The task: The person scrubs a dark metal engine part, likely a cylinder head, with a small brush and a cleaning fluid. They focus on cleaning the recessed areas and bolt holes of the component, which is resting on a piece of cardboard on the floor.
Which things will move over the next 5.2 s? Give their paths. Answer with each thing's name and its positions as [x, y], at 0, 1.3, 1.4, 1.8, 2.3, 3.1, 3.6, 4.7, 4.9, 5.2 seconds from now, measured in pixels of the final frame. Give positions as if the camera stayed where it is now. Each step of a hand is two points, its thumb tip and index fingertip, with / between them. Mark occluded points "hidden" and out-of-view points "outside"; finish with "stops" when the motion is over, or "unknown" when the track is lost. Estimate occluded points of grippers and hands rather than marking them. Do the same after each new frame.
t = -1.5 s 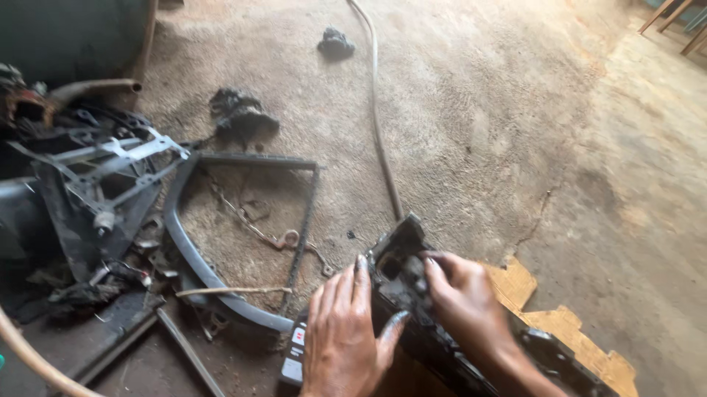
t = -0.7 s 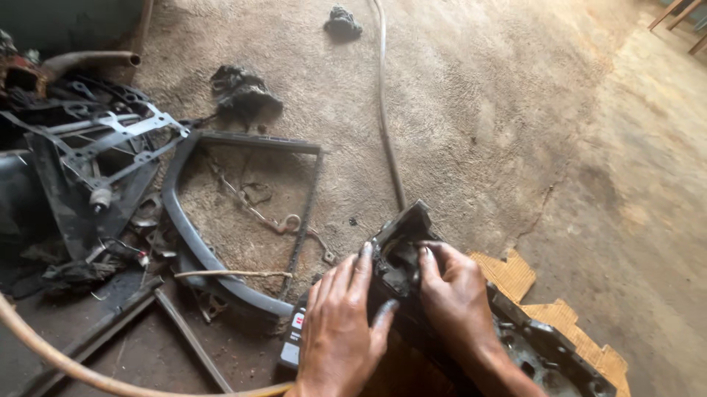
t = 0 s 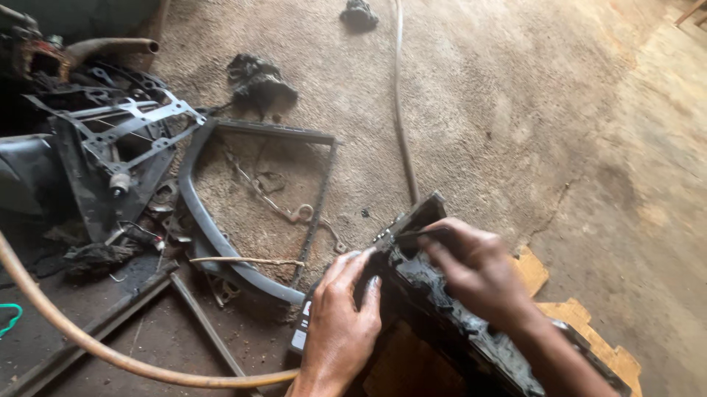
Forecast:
dark metal cylinder head: [477, 322] [520, 331] [522, 327] [524, 318] [530, 321] [493, 308] [479, 313] [553, 337] [578, 336] [595, 338]
flat metal scraper blade: [420, 235] [431, 235] [427, 234] [434, 236] [427, 247] [598, 322] [593, 326] [657, 350] [673, 351] hidden
left hand: [376, 279]/[370, 249] [390, 282]/[384, 253] [390, 280]/[384, 250] [392, 285]/[381, 248] [383, 285]/[382, 250] [434, 203]/[425, 194] [451, 217]/[412, 238] [630, 239]/[539, 244] outside/[659, 279] outside/[695, 269]
right hand: [428, 250]/[415, 248] [429, 248]/[423, 244] [428, 247]/[425, 242] [430, 247]/[429, 246] [427, 255]/[424, 254] [608, 339]/[611, 322] [606, 337]/[598, 325] [673, 361]/[653, 355] [688, 367]/[668, 362] [674, 357]/[654, 353]

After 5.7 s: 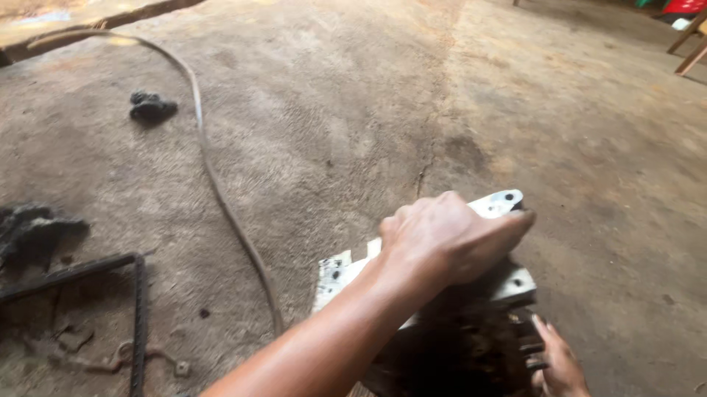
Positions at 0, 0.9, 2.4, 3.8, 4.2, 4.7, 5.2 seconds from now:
dark metal cylinder head: [442, 320] [352, 341] [497, 325] [431, 314] [434, 316] [439, 313] [434, 324]
flat metal scraper blade: hidden [455, 310] [541, 211] [492, 337] [479, 307] [503, 339] [475, 327]
left hand: [525, 220]/[454, 240] [279, 217]/[273, 246] [527, 327]/[506, 244] [395, 232]/[387, 198] [403, 232]/[402, 213] [385, 223]/[396, 210] [393, 225]/[410, 222]
right hand: [541, 313]/[530, 315] [536, 326]/[528, 327] [566, 218]/[558, 226] [490, 354]/[486, 325] [492, 331]/[484, 304] [501, 349]/[486, 317] [494, 365]/[475, 340]

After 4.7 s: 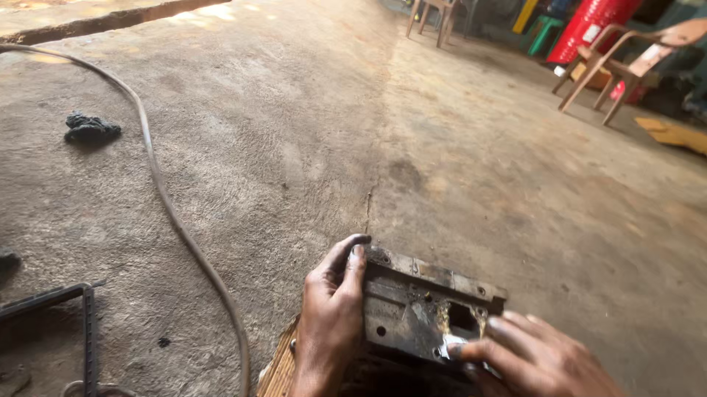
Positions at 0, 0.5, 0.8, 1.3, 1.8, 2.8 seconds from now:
dark metal cylinder head: [411, 331] [409, 341] [407, 334] [399, 339] [404, 338] [409, 339]
flat metal scraper blade: [464, 350] [440, 341] [435, 339] [406, 347] [406, 341] [463, 316]
left hand: [360, 249]/[367, 236] [370, 251]/[381, 247] [364, 253]/[377, 249] [354, 256]/[381, 274] [353, 254]/[366, 257] [354, 251]/[362, 241]
right hand: [463, 359]/[449, 331] [458, 375]/[441, 353] [457, 368]/[437, 350] [438, 373]/[415, 353] [417, 365]/[408, 343] [456, 331]/[443, 310]

